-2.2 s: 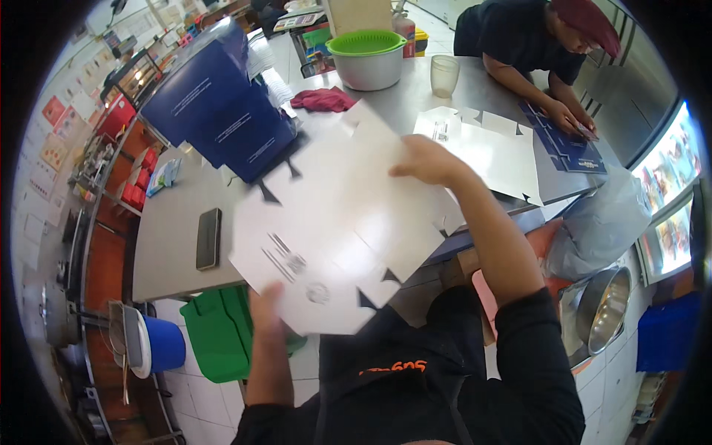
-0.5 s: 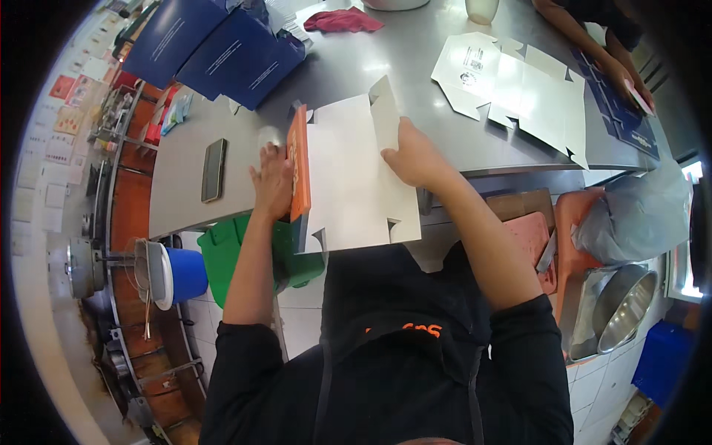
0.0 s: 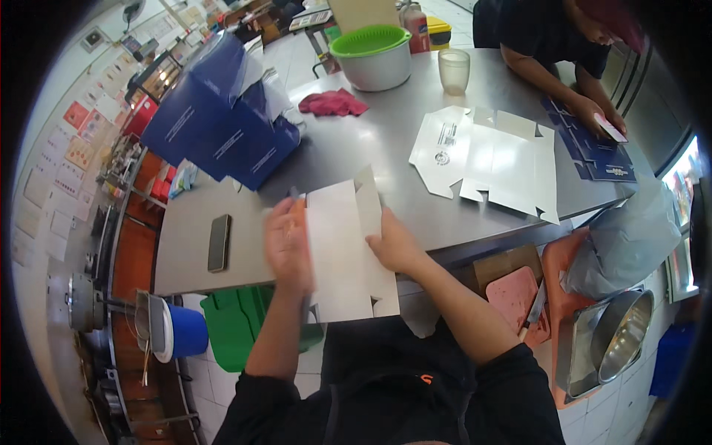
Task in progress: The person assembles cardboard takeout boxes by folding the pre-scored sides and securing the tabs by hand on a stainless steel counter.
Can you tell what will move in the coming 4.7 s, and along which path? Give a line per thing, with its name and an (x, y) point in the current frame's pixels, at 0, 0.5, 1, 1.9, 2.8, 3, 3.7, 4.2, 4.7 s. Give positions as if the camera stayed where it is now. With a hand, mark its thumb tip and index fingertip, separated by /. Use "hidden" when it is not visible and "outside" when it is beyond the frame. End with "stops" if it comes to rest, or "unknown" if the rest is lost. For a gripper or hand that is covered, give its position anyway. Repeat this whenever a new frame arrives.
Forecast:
stack of flat cardboard box blanks: (343, 249) (316, 254) (332, 249) (358, 243) (344, 261) (341, 255) (337, 256) (327, 279) (325, 285)
left hand: (292, 228)/(291, 212) (258, 245)/(268, 233) (278, 220)/(286, 201) (347, 236)/(318, 208) (269, 282)/(276, 258) (274, 283)/(273, 257) (274, 245)/(251, 215) (310, 236)/(304, 228) (305, 241)/(303, 245)
right hand: (372, 236)/(382, 220) (364, 237)/(373, 220) (371, 236)/(377, 217) (361, 244)/(369, 204) (401, 229)/(401, 196) (393, 204)/(391, 160) (334, 210)/(328, 191) (329, 222)/(325, 219) (336, 227)/(339, 217)

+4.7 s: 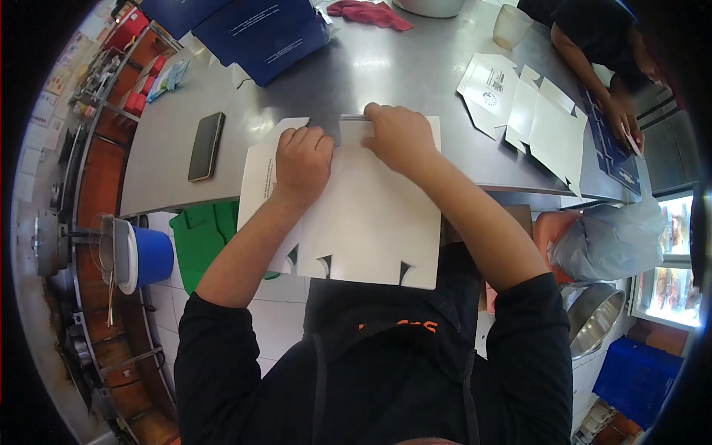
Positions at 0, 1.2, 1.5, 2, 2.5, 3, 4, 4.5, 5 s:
stack of flat cardboard box blanks: (345, 202) (343, 187) (341, 179) (349, 178) (348, 186) (367, 162) (375, 172) (388, 183) (397, 191)
left hand: (329, 147)/(327, 151) (325, 176)/(320, 136) (347, 132)/(348, 117) (351, 122)/(352, 123) (348, 126)/(351, 124) (304, 137)/(304, 120) (290, 160)/(283, 122) (303, 151)/(301, 148) (323, 193)/(307, 151)
right hand: (369, 137)/(375, 126) (370, 159)/(363, 129) (375, 152)/(356, 124) (406, 115)/(403, 94) (432, 153)/(423, 143) (463, 137)/(464, 121) (345, 117)/(339, 112) (345, 142)/(343, 136) (366, 182)/(353, 141)

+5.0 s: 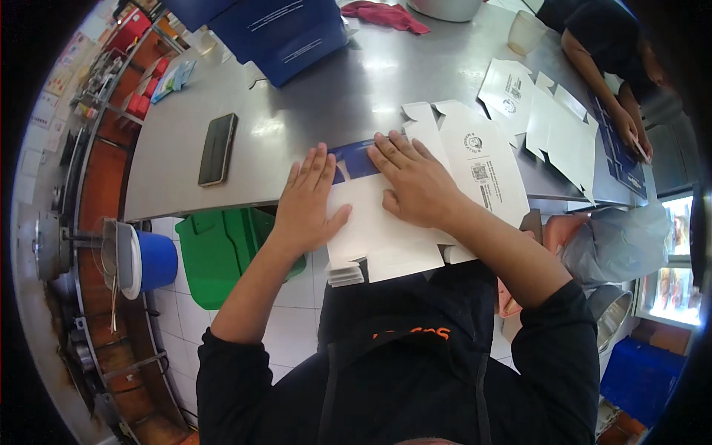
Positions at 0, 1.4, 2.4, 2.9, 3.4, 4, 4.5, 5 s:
stack of flat cardboard box blanks: (423, 198) (406, 185) (456, 203) (476, 203) (579, 144) stops
left hand: (345, 199)/(329, 155) (354, 134)/(351, 133) (393, 264)/(399, 242) (414, 282)/(418, 257) (456, 301)/(459, 263) (432, 300)/(430, 274) (433, 305)/(432, 279) (426, 308)/(426, 281)
right hand: (391, 188)/(377, 146) (431, 159)/(417, 130) (483, 256)/(485, 225) (493, 242)/(504, 210) (596, 168)/(599, 159) (573, 166)/(573, 157) (581, 164)/(578, 160) (574, 163)/(573, 159)

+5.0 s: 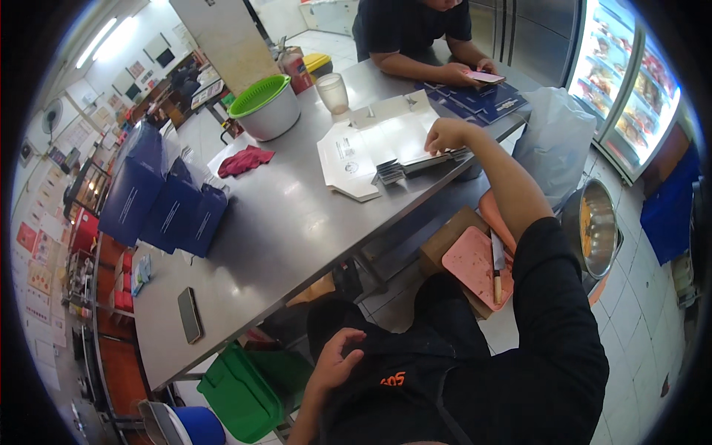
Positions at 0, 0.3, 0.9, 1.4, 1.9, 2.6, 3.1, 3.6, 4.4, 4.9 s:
blue and white cardboard takeout box: hidden hidden hidden (385, 138) (387, 135) (326, 242) (330, 252) (344, 268) (321, 298) (258, 319)
left hand: (364, 353)/(362, 334) (363, 351)/(361, 332) (369, 348)/(367, 330) (374, 352)/(372, 334) (376, 349)/(375, 331) (339, 313)/(313, 282) (368, 300)/(355, 272) (348, 290)/(349, 295) (308, 313)/(325, 315) (262, 327)/(257, 291)
right hand: (428, 153)/(428, 151) (428, 158)/(426, 152) (394, 157)/(399, 158) (388, 160)/(396, 162) (394, 144)/(396, 143) (336, 297)/(332, 292) (437, 237)/(439, 229) (395, 260)/(394, 230) (348, 292)/(325, 282) (332, 358)/(313, 345)

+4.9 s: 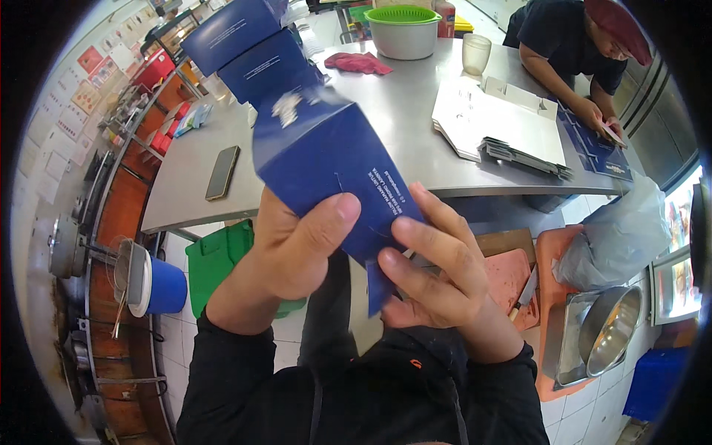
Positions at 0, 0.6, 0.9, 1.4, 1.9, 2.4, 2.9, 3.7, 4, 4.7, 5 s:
blue and white cardboard takeout box: (339, 184) (334, 193) (339, 186) (337, 228) (335, 226) (327, 201) (369, 188) (394, 164) (370, 147) (367, 210) (333, 180)
left hand: (345, 192)/(367, 149) (277, 189)/(305, 153) (368, 242)/(369, 197) (320, 214)/(347, 198) (342, 227)/(354, 199) (354, 237)/(373, 213) (339, 275)/(346, 256) (366, 224)/(337, 233) (382, 228)/(352, 240) (320, 210)/(322, 189) (281, 166)/(285, 160)
right hand: (385, 281)/(381, 252) (380, 249)/(412, 185) (362, 270)/(381, 180) (422, 264)/(394, 239) (404, 256)/(391, 222) (357, 269)/(360, 215) (413, 179)/(408, 164) (409, 201)/(421, 173) (415, 193)/(424, 158) (407, 193)/(402, 185) (413, 171)/(409, 169)

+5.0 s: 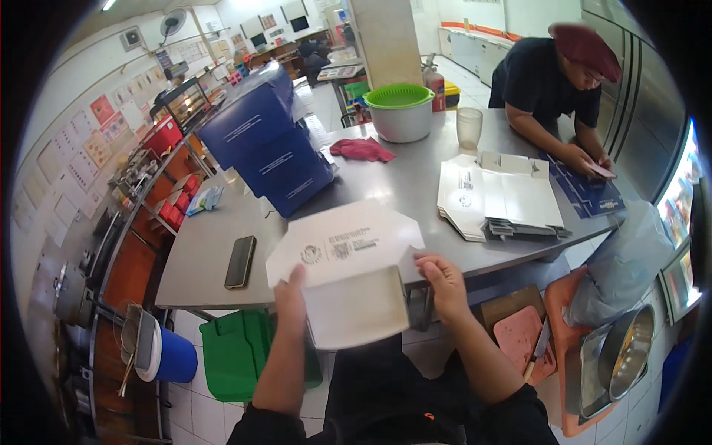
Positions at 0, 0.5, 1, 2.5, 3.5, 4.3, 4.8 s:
stack of flat cardboard box blanks: (501, 197) (501, 198) (498, 195) (516, 212) stops
blue and white cardboard takeout box: (348, 276) (323, 236) (316, 237) (336, 217) (327, 217) stops
flat white and blue cardboard box blank: hidden hidden hidden hidden (501, 196) (452, 193) (435, 306)
left hand: (299, 266)/(301, 258) (271, 224)/(284, 228) (275, 258)/(285, 258) (319, 263)/(305, 251) (338, 265)/(327, 253) (370, 288)/(351, 277) (357, 343)/(346, 343)
right hand: (423, 264)/(418, 262) (515, 237)/(518, 224) (537, 232)/(533, 223) (495, 221)/(502, 223) (475, 207)/(478, 214) (486, 265)/(477, 250) (553, 367)/(550, 309)

